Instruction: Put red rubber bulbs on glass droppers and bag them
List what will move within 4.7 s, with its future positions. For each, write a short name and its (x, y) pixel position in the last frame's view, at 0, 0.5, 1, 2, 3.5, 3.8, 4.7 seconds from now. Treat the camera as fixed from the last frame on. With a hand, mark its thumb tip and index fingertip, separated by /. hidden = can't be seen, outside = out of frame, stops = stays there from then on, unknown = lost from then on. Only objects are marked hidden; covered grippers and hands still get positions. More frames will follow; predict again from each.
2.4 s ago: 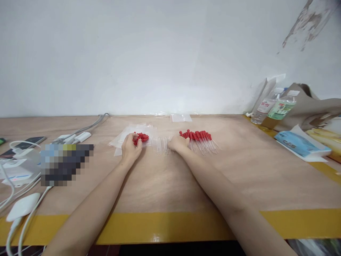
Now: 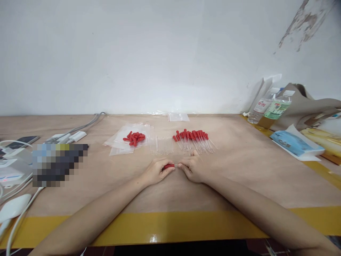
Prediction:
red rubber bulb: (169, 166) (172, 152) hidden hidden hidden hidden hidden
clear glass dropper tube: (177, 166) (181, 154) hidden hidden hidden hidden hidden
red rubber bulb: hidden hidden hidden (135, 141) (167, 160) (168, 165) (167, 166)
left hand: (174, 168)/(174, 168) (165, 157)/(166, 150) (143, 145)/(141, 140) (137, 142)/(137, 138) (171, 162)/(171, 161) (172, 167)/(173, 167) (173, 168)/(173, 168)
right hand: (180, 165)/(179, 168) (183, 154)/(179, 157) (182, 136)/(182, 140) (173, 143)/(174, 144) (183, 162)/(181, 163) (183, 163)/(183, 165) (177, 164)/(179, 172)

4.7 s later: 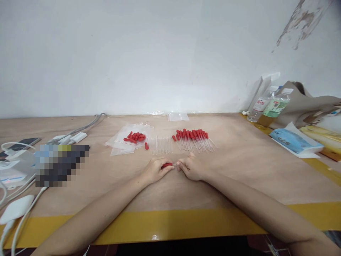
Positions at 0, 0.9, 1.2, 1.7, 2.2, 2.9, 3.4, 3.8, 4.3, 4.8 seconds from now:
red rubber bulb: (147, 146) (144, 146) (142, 146) (144, 142) (163, 152) (165, 156) (169, 162) (168, 164) (168, 161) (194, 127)
clear glass dropper tube: hidden hidden hidden hidden (178, 156) (176, 158) (179, 162) (178, 163) (176, 161) (198, 134)
left hand: (173, 167)/(173, 167) (150, 146)/(149, 146) (147, 146)/(145, 145) (146, 143)/(146, 141) (165, 155)/(165, 153) (169, 158)/(169, 156) (172, 164)/(173, 165) (173, 166)/(173, 165) (173, 164)/(174, 162) (140, 140)/(138, 133)
right hand: (178, 163)/(180, 171) (183, 138)/(185, 138) (174, 140)/(177, 142) (169, 142)/(171, 144) (182, 157)/(181, 156) (180, 161)/(178, 161) (183, 160)/(180, 162) (181, 161)/(180, 165) (177, 160)/(178, 167) (196, 133)/(195, 131)

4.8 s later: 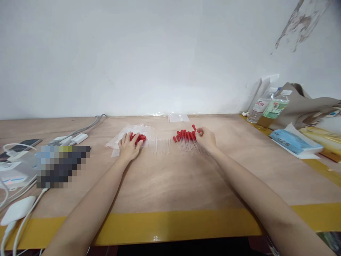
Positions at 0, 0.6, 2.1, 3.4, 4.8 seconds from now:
red rubber bulb: hidden hidden (158, 153) (169, 167) hidden
clear glass dropper tube: hidden hidden (172, 147) (179, 165) hidden
left hand: (141, 141)/(139, 134) (139, 141)/(139, 140) (162, 154)/(161, 154) (174, 168)/(175, 169) (143, 146)/(142, 142)
right hand: (197, 134)/(196, 132) (194, 142)/(193, 137) (173, 147)/(172, 145) (183, 164)/(179, 166) (180, 140)/(183, 140)

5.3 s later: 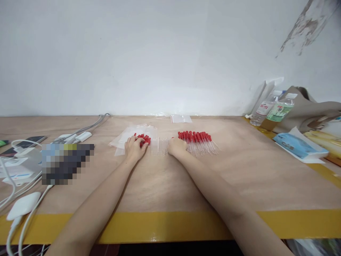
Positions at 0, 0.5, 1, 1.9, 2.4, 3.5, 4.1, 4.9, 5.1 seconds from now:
red rubber bulb: hidden (149, 139) (171, 164) (173, 163) (172, 166) hidden hidden hidden hidden
clear glass dropper tube: hidden (182, 149) (183, 159) (182, 164) (182, 166) hidden hidden hidden hidden
red rubber bulb: hidden hidden (138, 146) (138, 146) (138, 146) (140, 146) (140, 146) (161, 150) (171, 158)
clear glass dropper tube: hidden hidden hidden hidden hidden hidden hidden (187, 150) (185, 158)
left hand: (147, 143)/(144, 142) (149, 141)/(149, 139) (172, 168)/(174, 162) (176, 164)/(178, 164) (177, 168)/(177, 167) (143, 148)/(140, 146) (140, 147)/(140, 146) (160, 147)/(161, 144) (174, 157)/(173, 156)
right hand: (170, 146)/(171, 146) (185, 151)/(184, 152) (188, 161)/(184, 159) (185, 164)/(183, 165) (184, 166)/(182, 168) (177, 139)/(180, 141) (169, 146)/(171, 145) (189, 153)/(188, 153) (188, 160)/(186, 159)

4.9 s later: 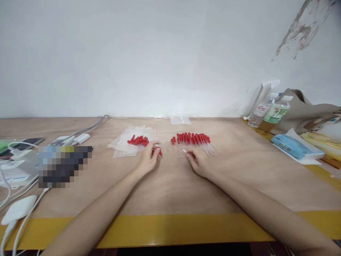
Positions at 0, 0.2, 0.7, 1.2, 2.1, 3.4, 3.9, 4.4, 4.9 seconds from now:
red rubber bulb: (160, 152) (170, 159) (171, 160) (171, 161) (172, 167) (213, 140) stops
clear glass dropper tube: (185, 151) (184, 159) (181, 161) (180, 162) (181, 167) (216, 145) (216, 148) stops
red rubber bulb: hidden hidden hidden hidden hidden hidden hidden (143, 142) (155, 145)
clear glass dropper tube: hidden hidden hidden hidden hidden hidden hidden (172, 147) (185, 158)
left hand: (159, 149)/(160, 146) (173, 159)/(172, 158) (174, 158)/(169, 159) (176, 161)/(173, 159) (178, 169)/(177, 168) (146, 147)/(143, 143) (141, 144)/(139, 141) (143, 142)/(146, 139) (157, 150)/(155, 152)
right hand: (188, 155)/(187, 154) (187, 162)/(185, 161) (182, 164)/(180, 162) (182, 164)/(178, 164) (182, 166)/(179, 168) (210, 143)/(210, 143) (170, 145)/(174, 145) (175, 148)/(177, 148) (189, 159)/(189, 161)

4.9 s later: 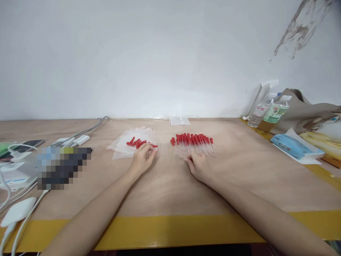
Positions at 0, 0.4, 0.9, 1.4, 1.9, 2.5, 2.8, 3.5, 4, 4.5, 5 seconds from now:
red rubber bulb: (154, 146) (162, 165) (167, 161) (170, 167) (170, 170) (170, 166) (176, 146) hidden hidden hidden hidden
clear glass dropper tube: (184, 159) (181, 160) (179, 162) (180, 166) (180, 168) (178, 167) (184, 152) hidden hidden hidden hidden
red rubber bulb: hidden hidden hidden hidden hidden hidden hidden hidden hidden (144, 148) (166, 159)
clear glass dropper tube: hidden hidden hidden hidden hidden hidden hidden hidden hidden (177, 144) (185, 157)
left hand: (156, 151)/(154, 153) (167, 165)/(170, 160) (170, 162)/(171, 163) (173, 168)/(175, 169) (174, 171)/(175, 172) (175, 169)/(176, 168) (151, 147)/(148, 141) (142, 145)/(142, 142) (151, 150)/(148, 148) (148, 147)/(146, 142) (171, 160)/(168, 156)
right hand: (188, 159)/(188, 162) (188, 162)/(182, 160) (184, 164)/(181, 164) (184, 166)/(182, 168) (185, 168)/(183, 170) (180, 167)/(181, 173) (184, 153)/(184, 160) (172, 143)/(176, 147) (171, 150)/(175, 151) (178, 147)/(182, 151) (188, 159)/(184, 157)

